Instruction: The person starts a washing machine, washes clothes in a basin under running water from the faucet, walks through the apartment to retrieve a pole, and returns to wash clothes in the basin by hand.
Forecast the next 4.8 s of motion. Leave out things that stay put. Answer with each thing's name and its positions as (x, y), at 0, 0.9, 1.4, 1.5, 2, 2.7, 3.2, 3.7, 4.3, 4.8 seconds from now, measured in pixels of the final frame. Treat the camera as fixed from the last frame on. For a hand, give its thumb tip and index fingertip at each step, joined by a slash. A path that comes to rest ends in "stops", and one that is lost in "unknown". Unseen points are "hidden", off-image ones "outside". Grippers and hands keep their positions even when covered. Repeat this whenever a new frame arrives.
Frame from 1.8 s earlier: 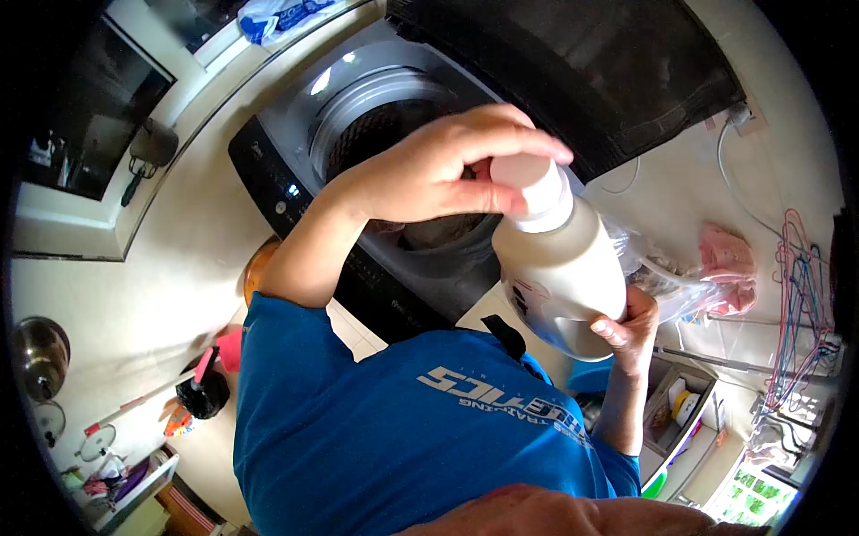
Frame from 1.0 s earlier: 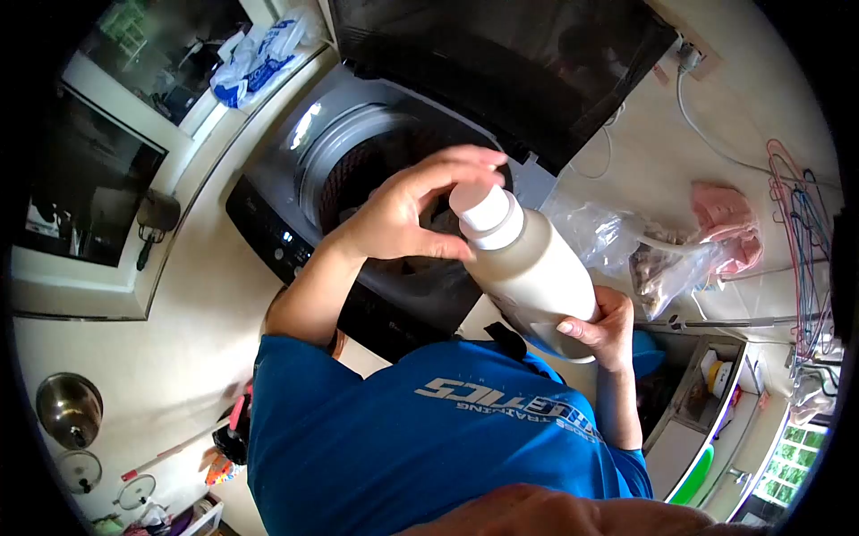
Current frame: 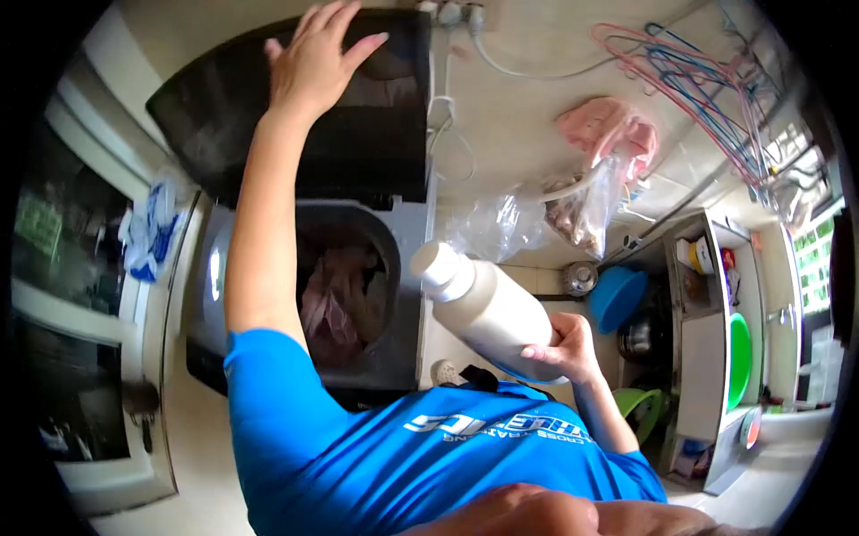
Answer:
white detergent bottle: (491, 315) (574, 368) (562, 367) (562, 366) (559, 355) (541, 341) (557, 342) (595, 332) (754, 398) (748, 467)
white bottle cap: (439, 268) (560, 318) (538, 331) (539, 329) (538, 319) (521, 309) (569, 299) (646, 290) (792, 372) (778, 467)
black washing machine lid: (306, 114) (304, 290) (304, 290) (304, 290) (304, 290) (304, 290) (304, 290) (304, 290) hidden hidden
left hand: (384, 37)/outside (397, 416)/(368, 409) (310, 429)/(306, 433) (302, 424)/(299, 430) (287, 417)/(284, 422) (288, 418)/(285, 417) (300, 430)/(296, 432) (395, 338)/(382, 335) (613, 341)/(611, 331) (671, 316)/(669, 308)
right hand: (526, 356)/(538, 337) (597, 397)/(602, 398) (586, 395)/(591, 399) (586, 394)/(591, 398) (585, 383)/(589, 392) (571, 370)/(575, 376) (592, 372)/(588, 368) (621, 362)/(614, 360) (764, 424)/(754, 428) (753, 478)/(746, 477)

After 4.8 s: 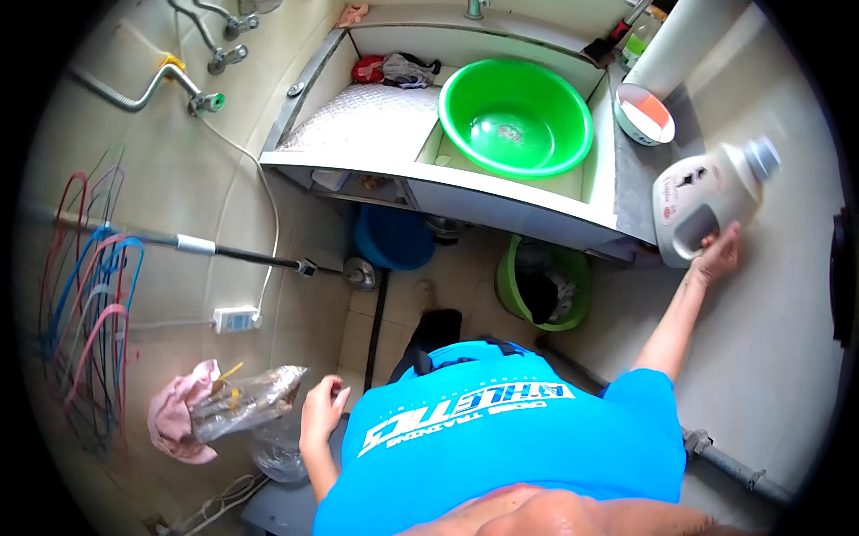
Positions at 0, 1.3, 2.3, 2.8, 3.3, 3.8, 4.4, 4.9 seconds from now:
bright green plastic basin: (515, 119) (501, 91) (509, 101) stops
bunch of gray, dark and red clothes: (395, 70) (395, 70) (443, 40) (502, 100) (505, 103) (506, 97) (482, 107) (499, 105)
left hand: (348, 391)/(340, 385) (390, 68)/(377, 61) outside outside (517, 86)/(529, 75) (492, 91)/(486, 85) (474, 83)/(478, 95) (475, 74)/(471, 87)
right hand: (735, 224)/(720, 227) (535, 156)/(555, 152) (539, 157)/(552, 155) (539, 151)/(552, 149) (539, 151)/(551, 149) (540, 147)/(554, 145) (475, 106)/(485, 99) (528, 91)/(536, 93)

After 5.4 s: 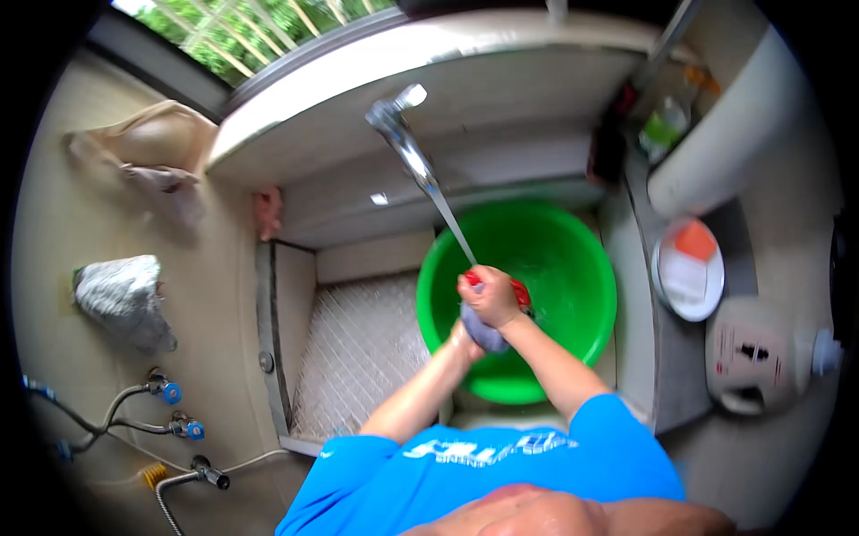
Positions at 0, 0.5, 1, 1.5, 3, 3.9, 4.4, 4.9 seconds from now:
bunch of gray, dark and red clothes: (493, 312) (486, 306) (496, 295) (480, 307) (482, 307) (512, 319) stops
left hand: (479, 291)/(496, 291) (455, 280)/(478, 281) (465, 293)/(468, 279) (408, 167)/(393, 135) (451, 176)/(436, 138) (392, 428)/(384, 415) (397, 428)/(391, 419) (414, 434)/(412, 421)
right hand: (461, 281)/(471, 281) (466, 312)/(462, 307) (533, 258)/(541, 257) (477, 322)/(465, 293) (491, 334)/(484, 305) (556, 410)/(564, 392) (576, 410)/(584, 406) (598, 413)/(602, 422)

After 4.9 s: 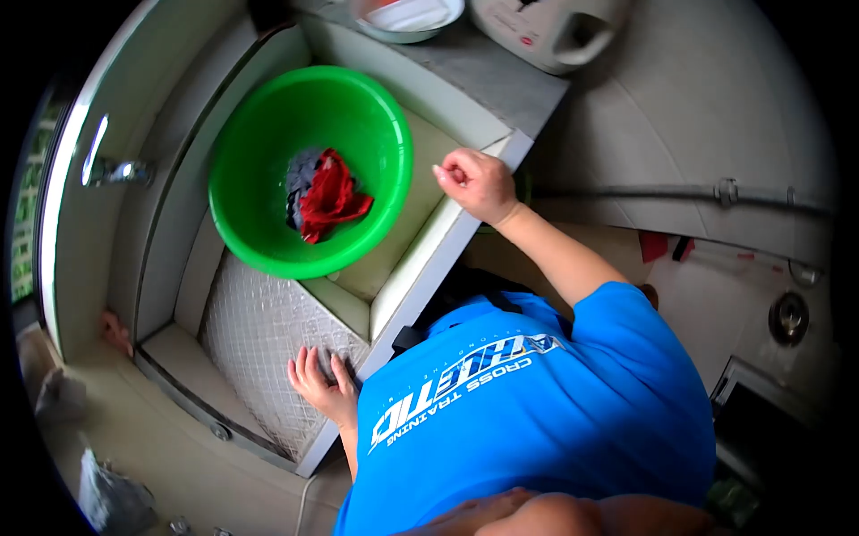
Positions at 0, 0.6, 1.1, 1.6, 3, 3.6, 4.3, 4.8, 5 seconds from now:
left hand: (335, 358)/(319, 350) (329, 361)/(309, 359) (533, 302)/(529, 293) (547, 269)/(540, 259) (631, 231)/(625, 231) (696, 128)/(692, 125) (677, 82)/(674, 82) (697, 73)/(693, 71) (697, 67)/(692, 67)
right hand: (439, 170)/(455, 173) (538, 265)/(540, 250) (595, 344)/(595, 342) (590, 362)/(589, 362) (707, 240)/(703, 240) (691, 231)/(689, 235) (720, 148)/(719, 153) (725, 123)/(725, 126) (727, 98)/(727, 103)

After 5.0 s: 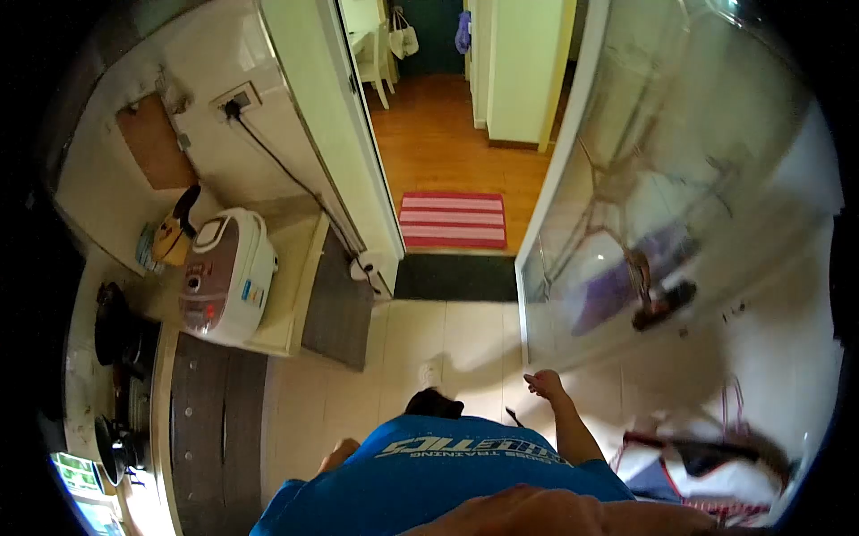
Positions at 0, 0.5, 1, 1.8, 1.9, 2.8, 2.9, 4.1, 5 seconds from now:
left hand: (365, 449)/(361, 451) (395, 266)/(392, 270) (428, 187)/(423, 191) (371, 105)/(370, 111) (361, 107)/(360, 113) (300, 153)/(303, 158) (275, 149)/(277, 153) (200, 169)/(200, 172) (185, 175)/(186, 177)
right hand: (524, 376)/(531, 389) (531, 307)/(537, 316) (519, 188)/(522, 194) (458, 109)/(461, 111) (450, 105)/(452, 107) (330, 101)/(333, 102) (321, 97)/(324, 97) (239, 119)/(240, 119) (189, 143)/(192, 142)

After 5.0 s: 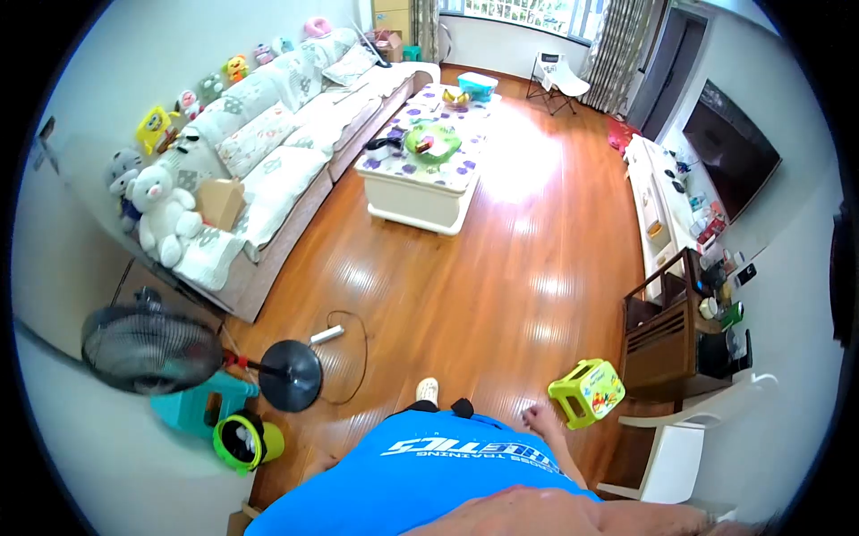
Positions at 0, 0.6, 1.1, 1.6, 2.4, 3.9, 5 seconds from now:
left hand: (345, 450)/(340, 453) (458, 232)/(454, 233) (469, 221)/(462, 227) (512, 126)/(508, 129) (518, 128)/(515, 131) (481, 77)/(479, 79) (445, 67)/(446, 70)
right hand: (523, 412)/(525, 417) (578, 336)/(578, 343) (592, 242)/(591, 248) (597, 180)/(597, 184) (581, 112)/(581, 115) (513, 69)/(514, 71) (430, 50)/(431, 52)

